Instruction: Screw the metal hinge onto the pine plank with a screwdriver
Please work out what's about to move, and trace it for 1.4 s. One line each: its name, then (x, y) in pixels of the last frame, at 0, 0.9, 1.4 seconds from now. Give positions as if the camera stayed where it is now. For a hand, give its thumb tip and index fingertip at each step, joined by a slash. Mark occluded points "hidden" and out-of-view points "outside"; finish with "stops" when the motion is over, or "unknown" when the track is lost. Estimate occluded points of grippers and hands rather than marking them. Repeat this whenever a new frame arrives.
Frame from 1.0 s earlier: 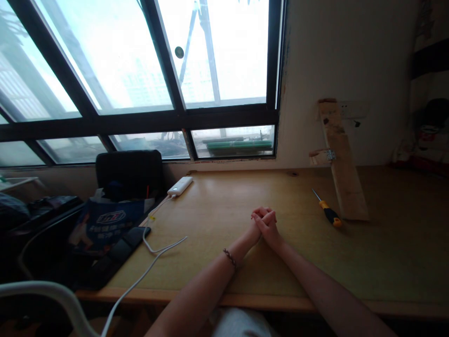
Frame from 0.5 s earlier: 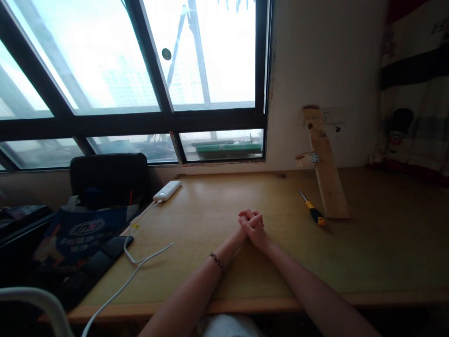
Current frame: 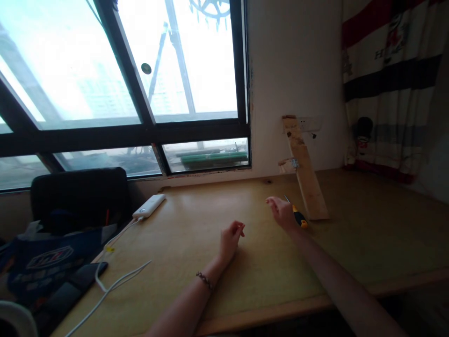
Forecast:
long pine plank: (304, 169) (303, 170) (294, 156)
metal hinge with small wood block: (290, 165) (289, 165) (280, 153)
left hand: (245, 225)/(244, 228) (302, 199)/(298, 196) (299, 196)/(294, 187)
right hand: (270, 202)/(267, 203) (321, 194)/(318, 200) unknown

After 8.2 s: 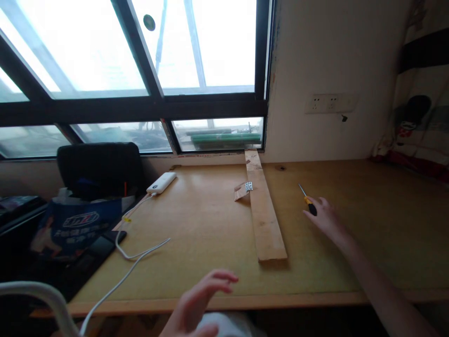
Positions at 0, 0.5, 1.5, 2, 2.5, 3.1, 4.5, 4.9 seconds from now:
yellow and black screwdriver: (309, 203) (295, 171) (262, 160) (261, 159) (260, 160) (260, 161) (263, 160) (263, 158)
right hand: (306, 211)/(308, 201) (299, 173)/(294, 168) (259, 158)/(261, 162) (257, 158)/(259, 161) (255, 158)/(258, 162) (253, 159)/(257, 161) (256, 159)/(263, 154) (257, 159)/(265, 153)

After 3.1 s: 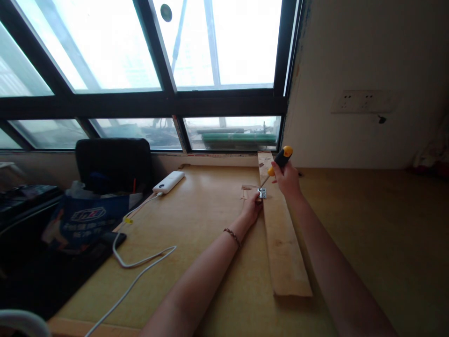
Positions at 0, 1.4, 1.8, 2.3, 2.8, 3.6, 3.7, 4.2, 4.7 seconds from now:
yellow and black screwdriver: (277, 165) (281, 164) (282, 162) (290, 164) (281, 166) stops
left hand: (261, 193)/(261, 192) (260, 193)/(261, 192) (260, 192)/(260, 192) (259, 195)/(260, 201) stops
right hand: (273, 164)/(276, 166) (275, 163)/(283, 158) (276, 164)/(286, 157) (284, 163)/(295, 158) (276, 167)/(285, 160) (272, 165)/(281, 157) stops

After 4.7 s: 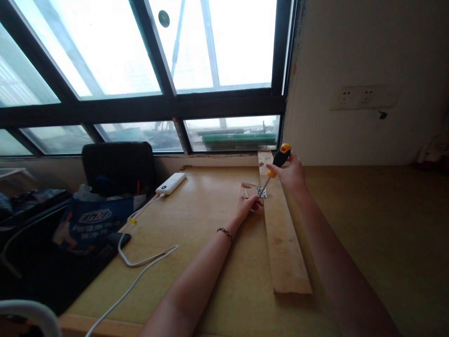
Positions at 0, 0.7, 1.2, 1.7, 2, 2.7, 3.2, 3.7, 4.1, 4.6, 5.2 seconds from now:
yellow and black screwdriver: (276, 165) (276, 162) (278, 165) (276, 164) (275, 163) (298, 211) (293, 206) stops
left hand: (258, 197)/(260, 201) (258, 196)/(260, 201) (258, 196)/(260, 202) (258, 197)/(259, 202) (258, 196)/(259, 202) (258, 197)/(261, 201) (258, 196)/(261, 200) (257, 195)/(241, 187) (259, 191)/(257, 187) stops
right hand: (269, 164)/(280, 155) (273, 161)/(282, 151) (276, 160)/(284, 151) (275, 159)/(284, 149) (272, 161)/(281, 148) (305, 223)/(293, 220) (268, 205)/(268, 181) (258, 200)/(259, 185) (256, 203)/(259, 185) stops

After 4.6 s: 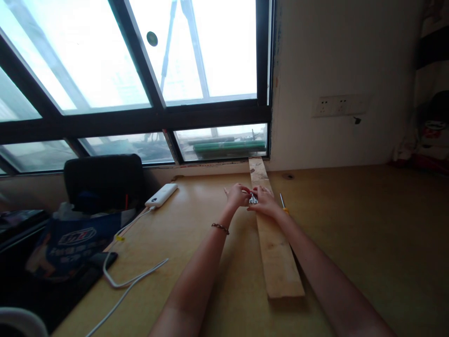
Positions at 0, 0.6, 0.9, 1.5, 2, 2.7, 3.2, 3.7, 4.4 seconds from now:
left hand: (252, 195)/(251, 193) (251, 194)/(251, 193) (251, 193)/(251, 193) (223, 181)/(221, 178) (249, 203)/(248, 202) stops

